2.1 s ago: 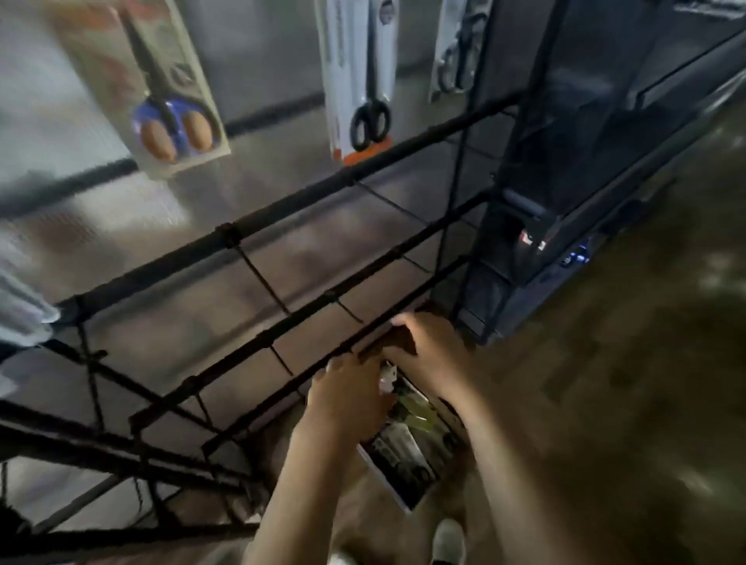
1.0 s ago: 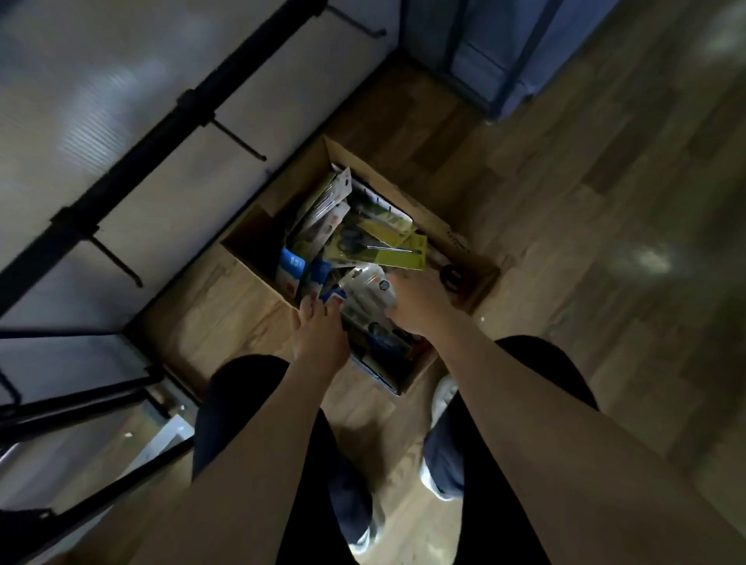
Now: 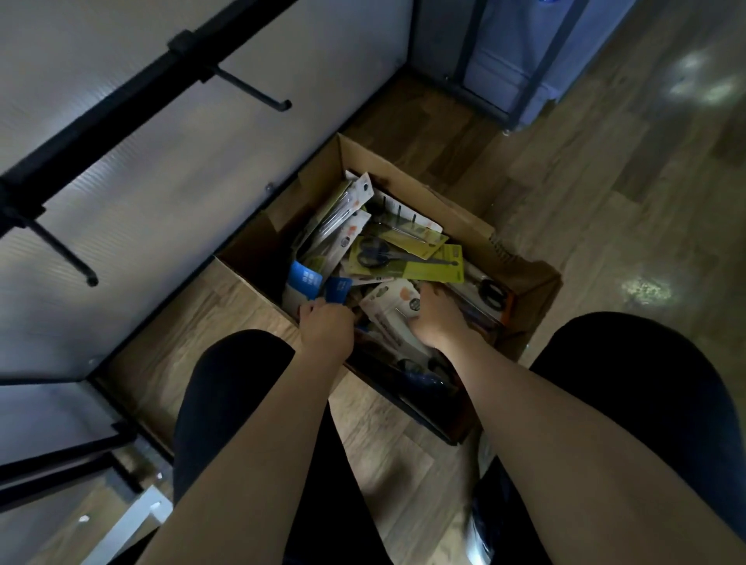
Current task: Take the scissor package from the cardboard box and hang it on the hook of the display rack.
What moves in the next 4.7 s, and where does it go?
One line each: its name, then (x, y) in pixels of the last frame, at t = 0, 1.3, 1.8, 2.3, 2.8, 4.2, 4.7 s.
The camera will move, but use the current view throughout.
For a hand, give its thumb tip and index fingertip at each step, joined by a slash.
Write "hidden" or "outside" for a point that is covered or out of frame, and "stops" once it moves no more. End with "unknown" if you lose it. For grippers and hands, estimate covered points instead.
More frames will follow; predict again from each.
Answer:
blue-topped pack of red scissors: (356, 326) (387, 329) (508, 87) hidden hidden hidden hidden
white and orange pack of black scissors: (402, 320) (408, 312) (626, 62) hidden hidden hidden hidden
left hand: (343, 323)/(347, 320) (358, 313)/(365, 299) outside unknown
right hand: (407, 318)/(419, 281) (408, 317)/(406, 319) (702, 24)/(667, 43) unknown

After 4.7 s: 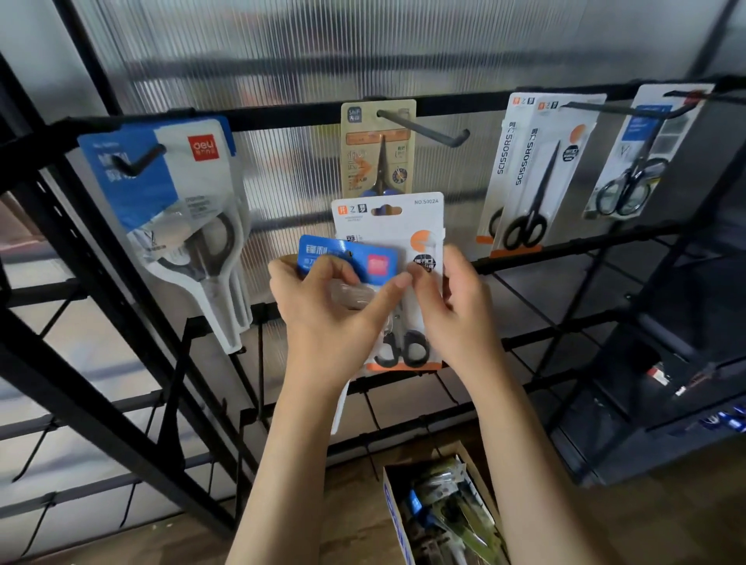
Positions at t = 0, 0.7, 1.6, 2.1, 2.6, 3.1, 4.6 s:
blue-topped pack of red scissors: (350, 315) (214, 284) (143, 259) (163, 259) (165, 229) (267, 263) (267, 263)
white and orange pack of black scissors: (396, 283) (331, 272) (305, 262) (308, 265) (323, 271) (434, 290) (645, 216)
beige pack of light blue scissors: hidden hidden (267, 300) (268, 296) (277, 282) (389, 287) (612, 206)
left hand: (407, 276)/(357, 286) (154, 202)/(106, 204) (49, 170)/outside (101, 179)/(43, 152) (165, 220)/(91, 228) (304, 270)/(285, 255) (618, 213)/(630, 234)
right hand: (412, 266)/(412, 268) (335, 253)/(330, 235) (313, 243)/(312, 236) (315, 247)/(308, 235) (343, 252)/(336, 245) (457, 270)/(450, 256) (689, 171)/(655, 187)

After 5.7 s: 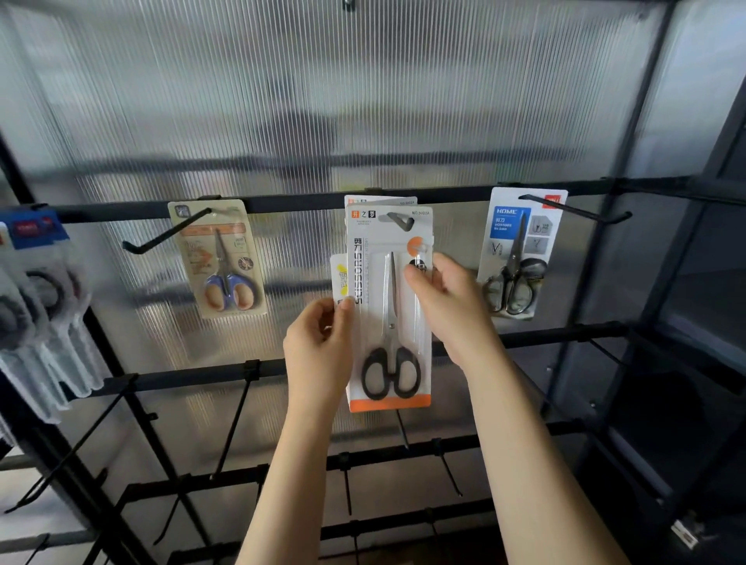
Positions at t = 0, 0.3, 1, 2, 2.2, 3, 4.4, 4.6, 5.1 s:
white and orange pack of black scissors: (390, 309) (390, 301) (393, 299) (391, 288) stops
beige pack of light blue scissors: (340, 291) (348, 321) (375, 398) (294, 420) (266, 387) (214, 338) (164, 313) (185, 293) (203, 265)
left hand: (344, 298)/(351, 320) (346, 298)/(357, 320) (361, 377)/(363, 364) (263, 398)/(276, 394) (238, 371)/(248, 375) (223, 382)/(226, 365) (100, 338)/(108, 339) (89, 341)/(97, 338) (91, 349)/(95, 347)
right hand: (408, 265)/(412, 279) (406, 268)/(404, 288) (409, 328)/(400, 333) (333, 412)/(330, 415) (323, 387)/(318, 390) (212, 341)/(208, 354) (167, 268)/(203, 289) (199, 255)/(203, 269) (214, 250)/(234, 255)

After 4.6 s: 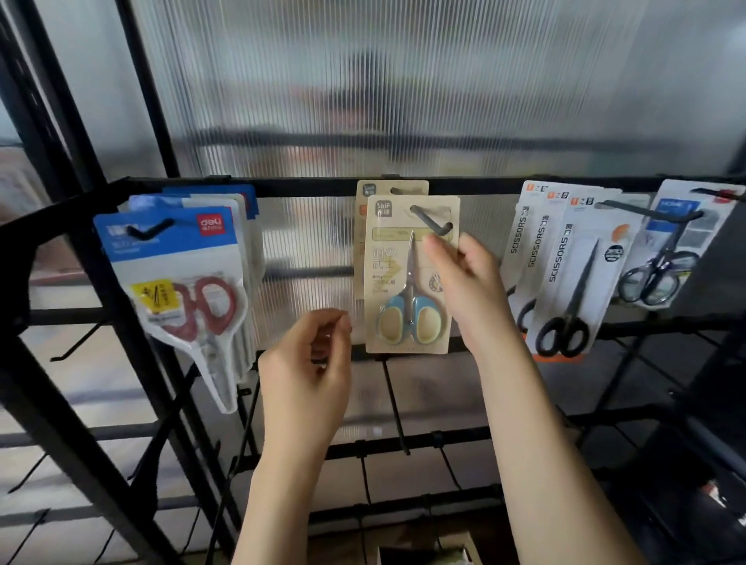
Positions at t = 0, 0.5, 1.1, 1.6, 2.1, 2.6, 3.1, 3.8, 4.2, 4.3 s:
beige pack of light blue scissors: (410, 275) (391, 246) (398, 252) stops
left hand: (342, 320)/(353, 317) (333, 327)/(344, 326) (491, 486)/(494, 478) outside outside outside outside outside outside outside
right hand: (426, 237)/(420, 251) (408, 231)/(412, 237) (522, 477)/(543, 462) outside outside outside outside outside stops

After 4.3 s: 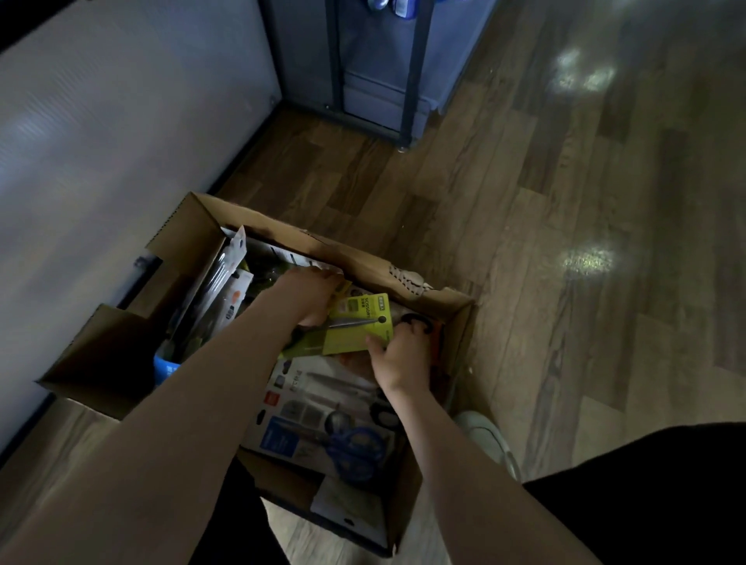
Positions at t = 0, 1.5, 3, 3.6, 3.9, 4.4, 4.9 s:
lime green pack of black scissors: (343, 326) (264, 47) hidden hidden hidden hidden hidden
yellow-green pack of black scissors: (332, 291) (169, 132) hidden hidden hidden hidden hidden
left hand: (326, 302)/(344, 269) (47, 54)/(77, 74) unknown
right hand: (369, 330)/(393, 329) (362, 99)/(378, 116) unknown

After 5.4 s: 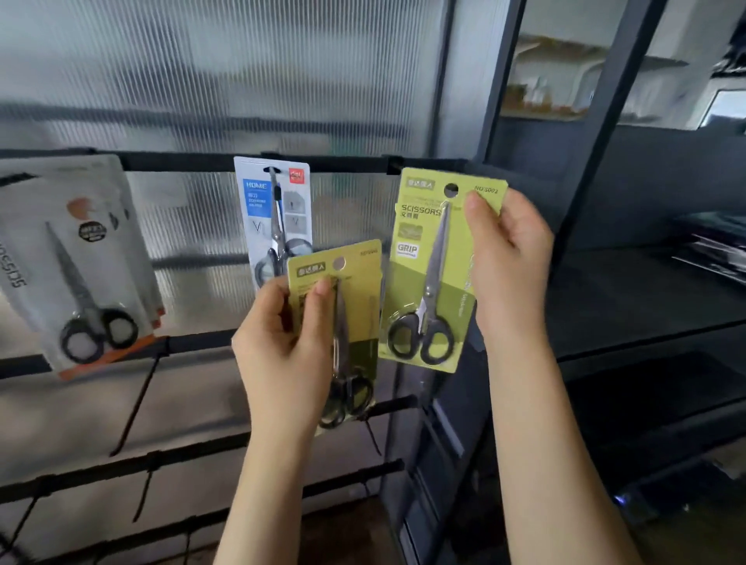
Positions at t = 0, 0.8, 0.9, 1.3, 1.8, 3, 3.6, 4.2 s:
lime green pack of black scissors: (438, 270) (420, 240) (411, 234) (403, 207) (403, 207) hidden hidden hidden
yellow-green pack of black scissors: (340, 332) (393, 302) (389, 300) (412, 284) (448, 257) (407, 227) hidden hidden
left hand: (320, 281)/(327, 299) (379, 251)/(386, 261) (375, 250)/(378, 264) (401, 230)/(401, 244) (448, 186)/(435, 216) (380, 333)/(368, 317) (227, 562)/(221, 533) outside
right hand: (469, 195)/(459, 206) (435, 179)/(427, 178) (425, 175)/(419, 177) (430, 195)/(434, 187) (453, 271)/(455, 248) (409, 339)/(414, 320) (281, 539)/(285, 493) outside

